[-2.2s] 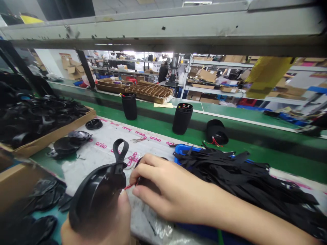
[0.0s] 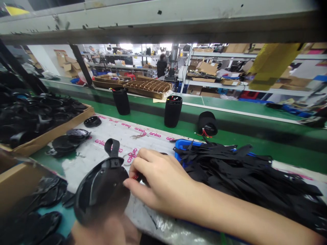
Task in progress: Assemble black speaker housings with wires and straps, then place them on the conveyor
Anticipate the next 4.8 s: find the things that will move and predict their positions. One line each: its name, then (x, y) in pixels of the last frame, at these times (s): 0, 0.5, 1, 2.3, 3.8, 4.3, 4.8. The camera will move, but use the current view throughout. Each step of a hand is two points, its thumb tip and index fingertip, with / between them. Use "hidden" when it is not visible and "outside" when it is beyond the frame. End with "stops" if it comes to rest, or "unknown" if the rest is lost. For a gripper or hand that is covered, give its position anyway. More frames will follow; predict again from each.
black round end cap with strap loop: (102, 193) (106, 196) (128, 182) (151, 172) (151, 170) (179, 120) (198, 88)
black cylindrical speaker housing with wires: (144, 174) (146, 173) (153, 174) (155, 180) (155, 181) (183, 133) (200, 106)
left hand: (121, 200)/(115, 186) (142, 196)/(108, 173) (140, 198)/(133, 180) (152, 189)/(135, 154) (128, 169)/(136, 149) unknown
right hand: (125, 183)/(132, 181) (135, 182)/(131, 182) (157, 176)/(140, 166) (153, 204)/(155, 146) (161, 187)/(159, 145) (277, 214)/(239, 173) outside

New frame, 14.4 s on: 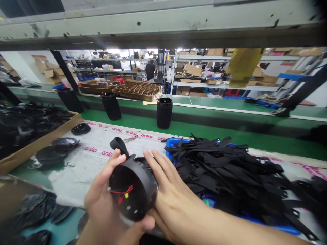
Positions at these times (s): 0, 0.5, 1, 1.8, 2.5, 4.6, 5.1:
black round end cap with strap loop: hidden hidden hidden hidden (161, 156) hidden (209, 102)
black cylindrical speaker housing with wires: (148, 174) (163, 178) hidden (166, 172) (160, 165) hidden (208, 114)
left hand: (154, 212)/(110, 164) (154, 216)/(122, 159) (153, 196)/(118, 149) (148, 192)/(134, 155) (153, 190)/(134, 155) unknown
right hand: (143, 204)/(134, 169) (150, 207)/(149, 160) (148, 208)/(152, 151) (155, 207)/(153, 149) (159, 195)/(154, 152) unknown

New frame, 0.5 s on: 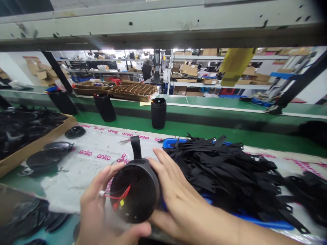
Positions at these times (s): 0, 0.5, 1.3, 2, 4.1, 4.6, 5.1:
black cylindrical speaker housing with wires: (151, 185) hidden (154, 178) (148, 171) hidden (203, 113) (206, 112)
left hand: (149, 221)/(114, 163) (147, 200)/(111, 152) (143, 195)/(128, 158) (148, 194)/(128, 158) unknown
right hand: (146, 210)/(144, 162) (143, 212)/(147, 153) (150, 211)/(148, 151) (154, 199)/(149, 154) unknown

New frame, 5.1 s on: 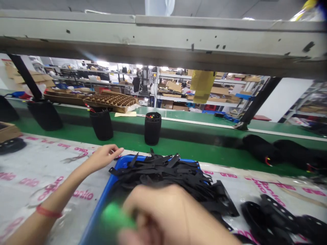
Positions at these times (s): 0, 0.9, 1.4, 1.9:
green-handled screwdriver: hidden (213, 146) (186, 182) (159, 189)
black fabric strap: hidden hidden (132, 147) (141, 181)
left hand: (126, 150)/(121, 155) (120, 163)/(116, 160) (120, 162)/(121, 158) unknown

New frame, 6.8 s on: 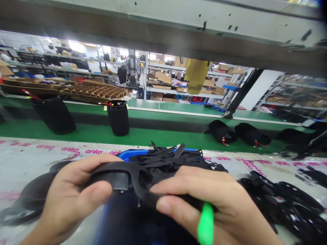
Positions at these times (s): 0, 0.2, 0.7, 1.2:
green-handled screwdriver: (206, 222) (210, 209) (197, 200) (188, 205)
black fabric strap: (146, 191) (150, 179) (148, 186) (147, 189)
left hand: (122, 178)/(123, 165) (131, 198)/(131, 161) (127, 180)/(121, 162) (132, 185)/(127, 164)
right hand: (154, 206)/(149, 200) (159, 191)/(155, 195) (154, 194)/(157, 196) (160, 205)/(156, 214)

